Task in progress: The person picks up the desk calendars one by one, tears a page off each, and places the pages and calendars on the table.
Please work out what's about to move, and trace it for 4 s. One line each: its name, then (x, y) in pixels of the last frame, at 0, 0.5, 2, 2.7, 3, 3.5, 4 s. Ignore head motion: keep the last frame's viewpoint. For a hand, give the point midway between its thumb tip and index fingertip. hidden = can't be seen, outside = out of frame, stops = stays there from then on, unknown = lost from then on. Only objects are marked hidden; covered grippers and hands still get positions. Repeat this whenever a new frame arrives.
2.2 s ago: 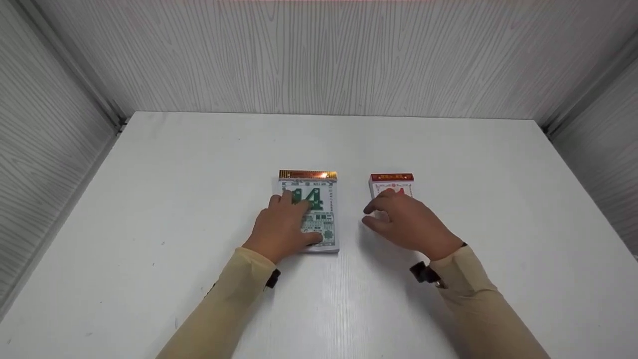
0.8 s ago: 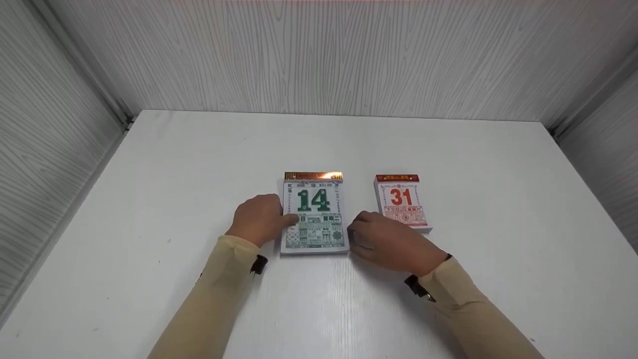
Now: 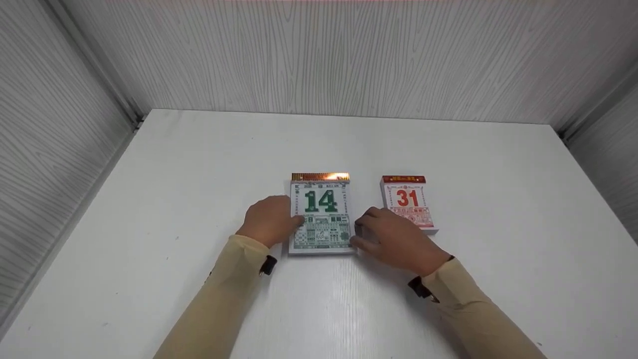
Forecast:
large green tear-off calendar: (322, 213) (322, 213) (330, 214) (335, 215) (338, 215) (338, 216) (342, 209)
green number 14 calendar page: (322, 216) (322, 216) (330, 218) (335, 219) (338, 219) (338, 220) (342, 214)
left hand: (293, 215) (291, 215) (296, 198) (303, 199) (318, 197) (316, 191) (318, 185)
right hand: (349, 230) (350, 235) (351, 235) (362, 230) (361, 233) (366, 225) (374, 224)

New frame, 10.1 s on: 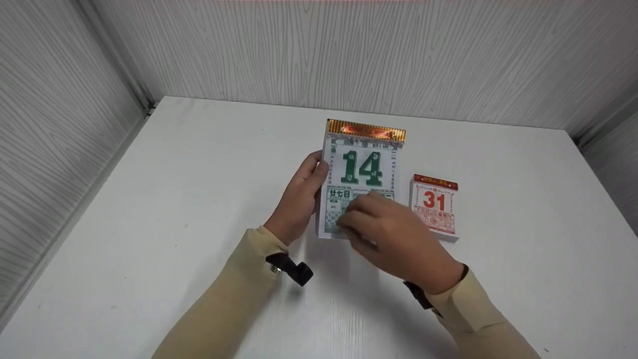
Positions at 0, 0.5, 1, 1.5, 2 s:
green number 14 calendar page: (361, 188) (361, 188) (357, 185) (356, 179) (357, 174)
right hand: (339, 221) (326, 227) (327, 226) (330, 213) (351, 181)

